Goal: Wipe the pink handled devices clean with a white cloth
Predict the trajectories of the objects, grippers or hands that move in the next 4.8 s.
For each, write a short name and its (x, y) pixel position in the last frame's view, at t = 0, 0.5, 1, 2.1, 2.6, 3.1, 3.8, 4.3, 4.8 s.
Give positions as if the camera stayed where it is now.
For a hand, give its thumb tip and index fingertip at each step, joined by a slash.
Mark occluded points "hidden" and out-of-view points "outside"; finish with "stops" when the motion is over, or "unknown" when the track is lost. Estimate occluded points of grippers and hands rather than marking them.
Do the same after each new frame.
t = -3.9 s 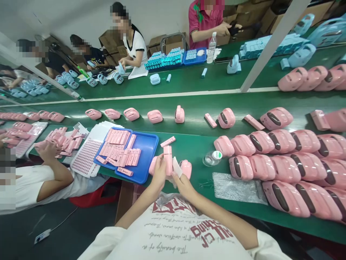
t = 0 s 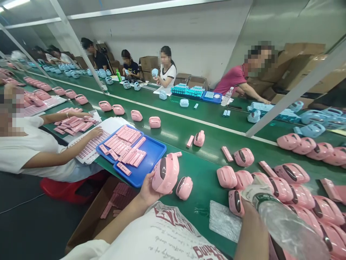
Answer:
white cloth: hidden hidden hidden (198, 181) (193, 172) (201, 174) (212, 177) (189, 178) (208, 169)
pink handled device: (165, 173) (169, 176) (175, 178) hidden (175, 169) (182, 168) (186, 175) (184, 165) (191, 181)
left hand: (156, 171)/(166, 171) (159, 175)/(167, 172) (167, 186)/(173, 169) unknown

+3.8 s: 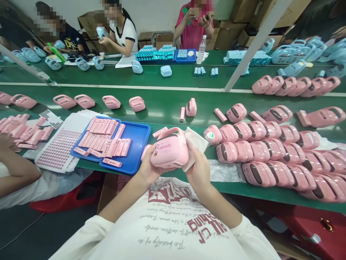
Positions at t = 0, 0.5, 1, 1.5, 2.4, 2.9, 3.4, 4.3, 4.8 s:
white cloth: (196, 143) (174, 152) (190, 136) (197, 140) (175, 135) (172, 141) (179, 150) (174, 113) (154, 100)
pink handled device: (170, 150) (168, 140) (179, 153) (173, 147) (163, 147) (166, 141) (163, 149) (174, 111) (179, 110)
left hand: (158, 144)/(168, 144) (156, 140)/(171, 142) (177, 165)/(171, 139) (175, 162)/(156, 132) (164, 154)/(152, 132) (159, 142)/(170, 141) (149, 149)/(157, 147) (137, 157)/(136, 152) (133, 154)/(131, 151)
right hand: (191, 141)/(183, 136) (168, 169)/(163, 158) (189, 137)/(184, 135) (193, 141)/(187, 135) (173, 157)/(164, 143) (162, 166)/(155, 154) (183, 142)/(175, 145) (169, 109)/(171, 109) (155, 102)/(153, 97)

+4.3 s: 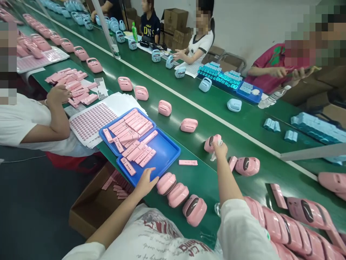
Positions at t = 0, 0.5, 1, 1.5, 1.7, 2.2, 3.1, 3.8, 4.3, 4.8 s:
white cloth: (216, 150) (201, 123) (199, 143) (218, 231) (224, 255) outside (249, 246) outside (269, 257) (243, 244)
pink handled device: (212, 143) (222, 149) stops
pink handled device: (189, 125) (189, 125) (191, 145) (199, 256) outside outside (213, 232) stops
pink stick-shaped microphone: hidden hidden hidden hidden hidden (149, 153) (196, 196) (203, 209) (208, 208) (197, 190)
left hand: (157, 177)/(156, 169) (152, 167)/(151, 161) (158, 167)/(157, 162) (177, 217)/(186, 219) (177, 200)/(180, 199) (150, 166)/(149, 159) (217, 240)/(212, 226) (217, 241)/(225, 244) (233, 255)/(227, 253) (217, 230)/(219, 221)
right hand: (213, 143)/(214, 144) (201, 127)/(201, 120) (200, 147)/(196, 145) (202, 229)/(205, 235) (209, 251)/(209, 251) (228, 250)/(225, 259) (256, 236)/(247, 239) outside/(218, 244) outside/(248, 234) unknown

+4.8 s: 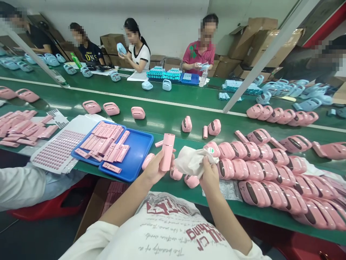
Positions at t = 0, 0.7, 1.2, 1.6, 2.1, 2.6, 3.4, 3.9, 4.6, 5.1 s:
white cloth: (185, 152) (168, 155) (165, 143) (178, 119) (182, 145) (196, 172) (199, 162) (185, 168) (196, 160) (165, 160)
pink handled device: (192, 180) (192, 180) (192, 180) (192, 180) (192, 180) (192, 175) (188, 185) (175, 166) (171, 168) (171, 179)
pink stick-shaped microphone: (167, 152) (162, 161) (166, 149) (175, 137) (183, 124) stops
left hand: (164, 149)/(173, 152) (160, 150)/(171, 162) (164, 150)/(166, 154) (144, 149)/(141, 150) (151, 147)/(150, 147) (168, 164)/(166, 162) (179, 193)/(189, 173) (178, 180)/(173, 158) (171, 183)/(165, 158) (174, 191)/(173, 171)

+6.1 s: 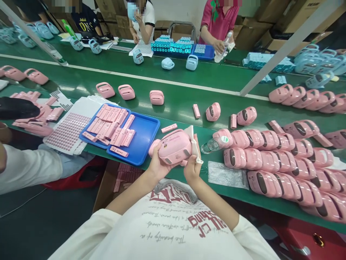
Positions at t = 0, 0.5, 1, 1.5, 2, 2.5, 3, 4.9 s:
white cloth: (194, 147) (177, 164) (194, 148) (182, 146) (196, 111) (187, 99) (190, 93) (179, 148)
pink handled device: (175, 147) (173, 145) (173, 149) (174, 156) (182, 128) (186, 110) (193, 106) (193, 106)
pink stick-shaped microphone: hidden hidden hidden hidden (129, 137) (133, 137) (145, 126) (168, 141)
left hand: (161, 141)/(174, 142) (158, 141)/(177, 147) (160, 147)/(172, 143) (176, 169)/(173, 143) (139, 145)/(136, 140) (135, 143)/(133, 141) (146, 129)/(147, 130) (164, 136)/(171, 144)
right hand: (191, 159)/(192, 140) (166, 175)/(162, 165) (195, 145)/(181, 138) (172, 142)/(176, 149) (185, 107)/(189, 116) (185, 101)/(185, 103) (188, 94)/(186, 96) (178, 145)/(168, 147)

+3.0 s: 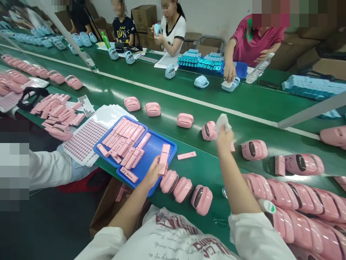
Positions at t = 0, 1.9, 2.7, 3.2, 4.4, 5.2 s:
white cloth: (222, 123) (205, 203) (204, 126) (194, 121) (229, 237) (289, 236)
pink handled device: (185, 120) (185, 120) (185, 120) (190, 123) outside outside
pink stick-shaped microphone: (164, 159) (195, 198) hidden hidden (266, 220) (266, 220)
left hand: (164, 162)/(164, 159) (187, 180)/(193, 190) (172, 171)/(174, 165) (173, 170)/(175, 164) (206, 242)/(194, 193) (191, 228)/(172, 185)
right hand: (219, 125)/(215, 125) (206, 203)/(189, 194) (199, 126)/(203, 125) (193, 119)/(193, 125) (216, 250)/(205, 221) (339, 248)/(312, 231)

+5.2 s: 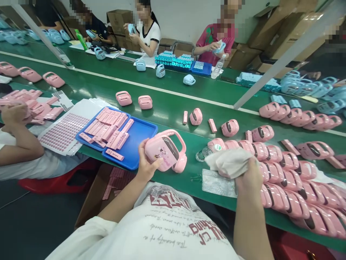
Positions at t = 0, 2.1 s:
white cloth: (228, 162) (256, 155)
clear plastic bottle: (208, 152) (239, 157)
pink handled device: (164, 150) (162, 162)
left hand: (161, 158)/(148, 140) (147, 161)/(158, 156)
right hand: (248, 157)/(239, 155) (265, 155)/(258, 147)

